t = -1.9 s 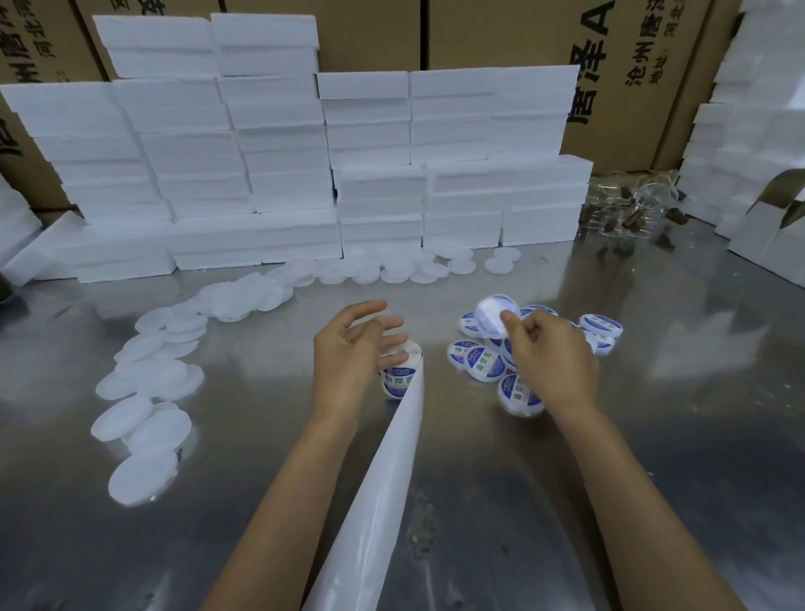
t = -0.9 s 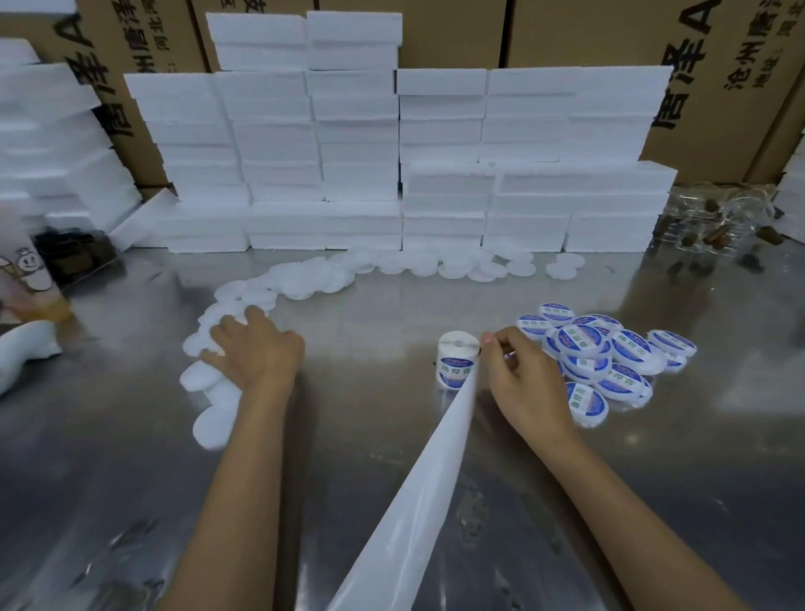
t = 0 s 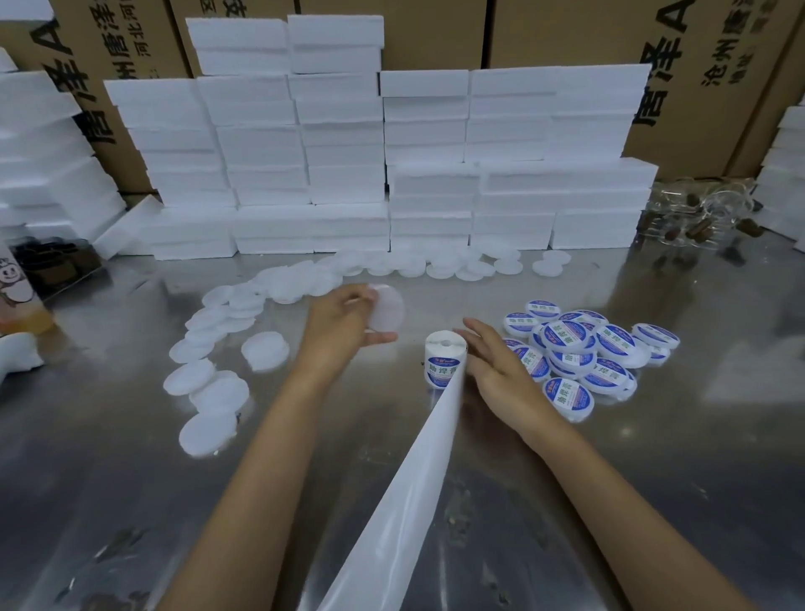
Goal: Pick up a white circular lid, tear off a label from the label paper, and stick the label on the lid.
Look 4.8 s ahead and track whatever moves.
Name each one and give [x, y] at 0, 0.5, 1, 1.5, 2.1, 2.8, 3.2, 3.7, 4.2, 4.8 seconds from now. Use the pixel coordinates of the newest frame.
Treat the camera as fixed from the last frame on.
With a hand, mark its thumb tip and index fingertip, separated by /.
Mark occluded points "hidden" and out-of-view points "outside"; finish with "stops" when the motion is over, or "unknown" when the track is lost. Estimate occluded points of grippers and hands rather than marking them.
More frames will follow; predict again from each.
white round lid: [385, 307] [416, 311] [420, 317] [417, 314] [430, 299] [476, 316] [474, 312] [479, 320] [468, 331] [457, 331]
round blue and white label: hidden hidden [446, 368] [472, 367] [469, 318] [484, 319] [475, 312] [479, 320] [468, 331] [457, 331]
left hand: [367, 298]/[378, 296] [416, 322]/[439, 295] [449, 341]/[439, 327] [447, 340]/[435, 322] [413, 311]/[428, 269] [462, 323]/[479, 285] [459, 318]/[471, 281] [470, 330]/[476, 295] [458, 305]/[441, 323] [460, 323]/[437, 319]
right hand: [470, 358]/[457, 320] [458, 365]/[450, 337] [444, 370]/[454, 355] [468, 364]/[479, 368] [472, 318]/[487, 323] [475, 314]/[494, 324] [474, 312]/[517, 309] [502, 307]/[509, 346] [450, 338]/[493, 349] [474, 320]/[488, 349]

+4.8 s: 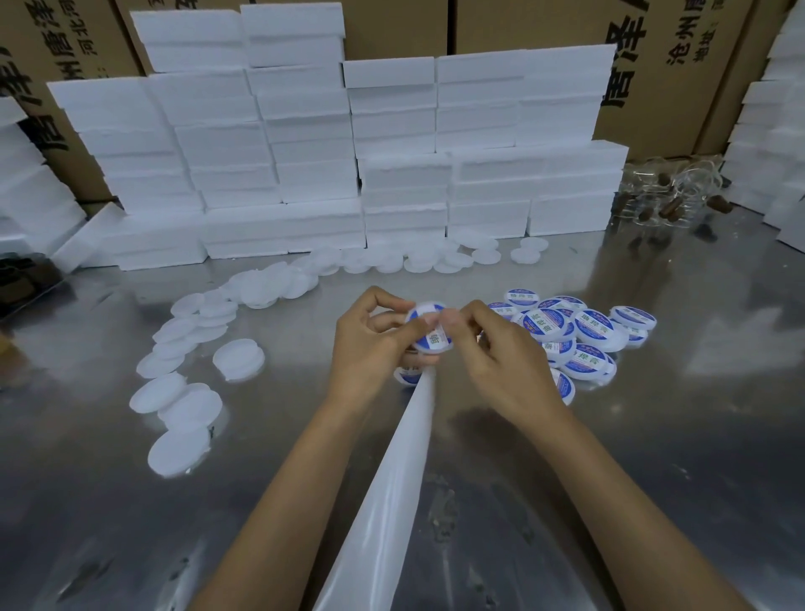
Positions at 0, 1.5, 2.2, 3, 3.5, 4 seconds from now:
label roll with backing strip: [409, 374] [409, 374] [409, 374] [409, 374] [394, 359] [400, 360]
white round lid: [430, 328] [536, 311] [540, 324] stops
white round lid: [237, 357] [237, 357] [283, 342] [339, 323] [371, 326] [374, 328]
round blue and white label: [430, 328] [536, 311] [540, 324] stops
left hand: [434, 319]/[411, 317] [387, 315]/[398, 291] [275, 330]/[269, 308] [337, 306]/[359, 309] [427, 348]/[391, 301] [419, 345]/[393, 304]
right hand: [447, 315]/[464, 343] [550, 299]/[561, 348] [440, 337]/[466, 370] [442, 356]/[426, 319] [404, 376]/[422, 348] [418, 372]/[422, 356]

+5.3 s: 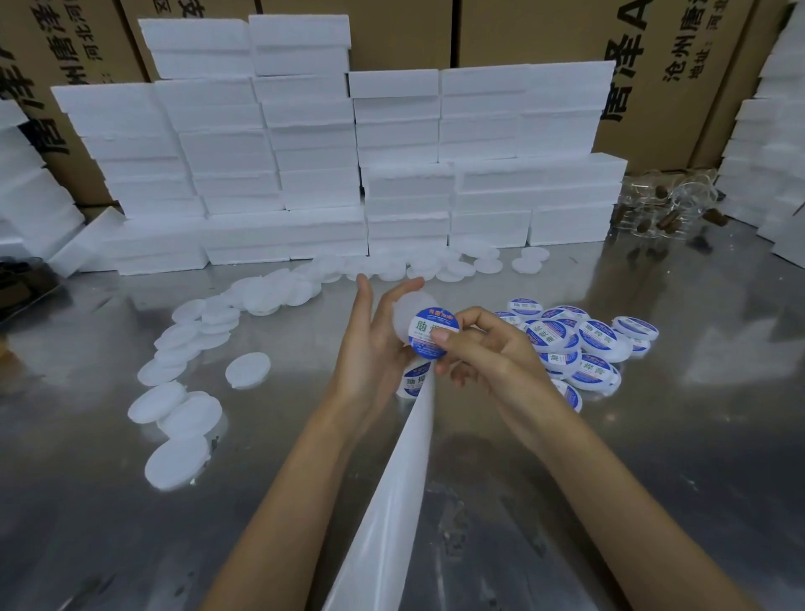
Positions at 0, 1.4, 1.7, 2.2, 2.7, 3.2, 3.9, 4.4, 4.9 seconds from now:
white round lid: [415, 316] [449, 320] [449, 319] [450, 331] [444, 322] [449, 331] [513, 311] [543, 338] [548, 331]
white round lid: [247, 370] [247, 370] [247, 370] [247, 370] [247, 370] [247, 370] [247, 370] [247, 370] [294, 351]
round blue and white label: [434, 331] [448, 320] [448, 319] [449, 331] [444, 322] [448, 331] [513, 311] [543, 338] [548, 331]
left hand: [369, 276]/[428, 284] [404, 290]/[458, 294] [423, 298]/[472, 299] [454, 344]/[449, 298] [444, 320]/[435, 295] [442, 325]/[439, 292] [395, 296]/[408, 291] [358, 318]/[376, 307] [280, 366]/[255, 343]
right hand: [436, 333]/[446, 337] [435, 332]/[485, 359] [462, 315]/[471, 346] [472, 313]/[486, 341] [437, 341]/[462, 342] [452, 324]/[481, 354] [524, 306]/[526, 345] [562, 310]/[571, 355] [458, 340]/[470, 368]

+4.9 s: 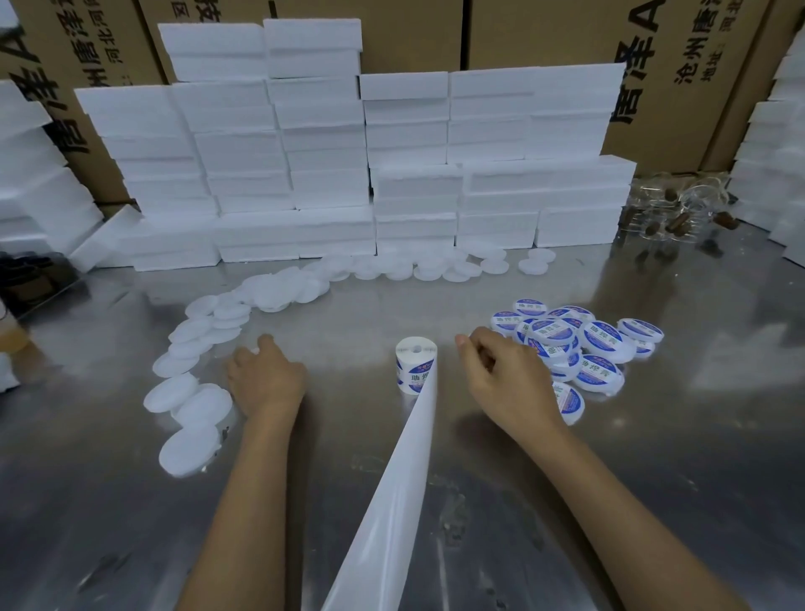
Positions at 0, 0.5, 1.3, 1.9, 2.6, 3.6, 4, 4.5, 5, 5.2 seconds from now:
white round lid: [307, 344] [353, 325] [394, 338] [393, 338] [390, 339] [434, 317] [445, 322] [448, 319] [467, 322] [456, 327]
round blue and white label: hidden hidden hidden [435, 374] [436, 372] [444, 328] [449, 329] [447, 320] [466, 322] [456, 328]
left hand: [288, 360]/[265, 338] [367, 339]/[361, 307] [435, 356]/[417, 325] [427, 352]/[414, 327] [423, 352]/[413, 328] [383, 275]/[446, 290] [412, 288]/[459, 302] [406, 285]/[452, 295] [461, 332]/[469, 296] [454, 327]/[444, 307]
right hand: [462, 338]/[474, 366] [441, 371]/[425, 327] [413, 380]/[440, 361] [428, 374]/[442, 365] [432, 373]/[448, 368] [436, 327]/[451, 334] [439, 327]/[456, 336] [430, 327]/[465, 346] [489, 306]/[485, 347] [474, 308]/[479, 348]

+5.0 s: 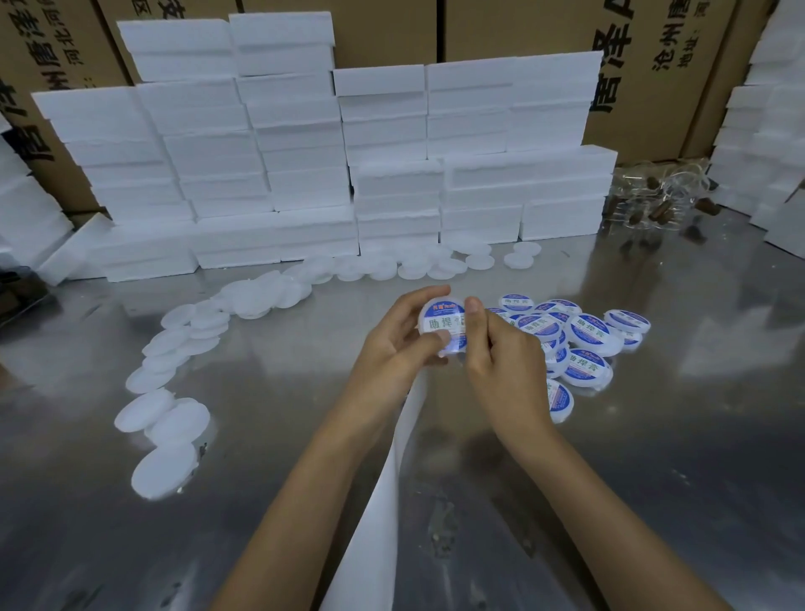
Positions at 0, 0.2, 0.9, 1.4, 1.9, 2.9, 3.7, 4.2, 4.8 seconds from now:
white round lid: [444, 325] [432, 332] [426, 331] [474, 308] [538, 329] [510, 350] stops
white round lid: [179, 422] [179, 422] [179, 422] [179, 422] [179, 422] hidden [335, 372] [354, 361] [350, 363]
round blue and white label: [444, 325] [432, 332] [426, 331] [474, 308] [538, 329] [510, 350] stops
left hand: [443, 333]/[450, 296] [436, 328]/[425, 308] [426, 328]/[416, 312] [406, 323]/[416, 308] [364, 324]/[376, 317] [288, 376]/[282, 349] [330, 317]/[356, 347] [411, 362]/[387, 348] [400, 363]/[390, 346]
right hand: [472, 305]/[469, 348] [455, 308]/[462, 349] [434, 323]/[469, 363] [487, 309]/[494, 343] [554, 318]/[562, 362] [446, 344]/[473, 386] [411, 371]/[415, 331] [388, 392]/[419, 370] [414, 387]/[413, 362]

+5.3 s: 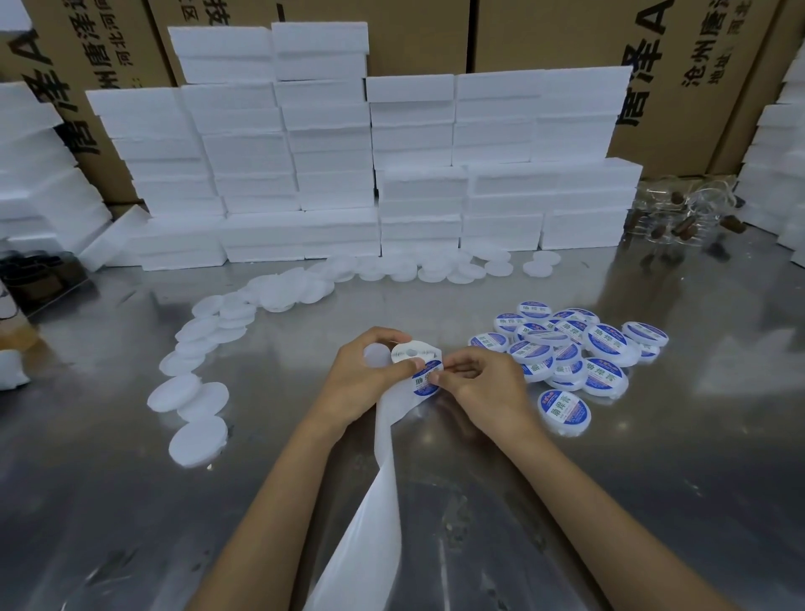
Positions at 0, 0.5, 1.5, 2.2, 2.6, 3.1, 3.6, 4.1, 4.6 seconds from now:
label roll with backing strip: [415, 364] [414, 360] hidden hidden [418, 384] stops
white round lid: [376, 355] [378, 356] [422, 336] [425, 339] [436, 338] [427, 350] [442, 350] [484, 333] [564, 318]
round blue and white label: [428, 378] [452, 384] [426, 343] [423, 340] [433, 339] [426, 351] [436, 352] [468, 334] [549, 319]
left hand: [419, 357]/[412, 341] [417, 352]/[405, 337] [397, 311]/[440, 311] [398, 316]/[434, 315] [438, 346]/[444, 312] [418, 333]/[408, 333] [444, 358]/[437, 326] [468, 306]/[457, 316] [457, 328]/[460, 304]
right hand: [432, 374]/[436, 365] [445, 380]/[462, 389] [413, 339]/[433, 346] [401, 345]/[426, 344] [453, 323]/[460, 357] [408, 363]/[444, 366] [450, 330]/[458, 355] [479, 317]/[507, 357] [581, 312]/[574, 344]

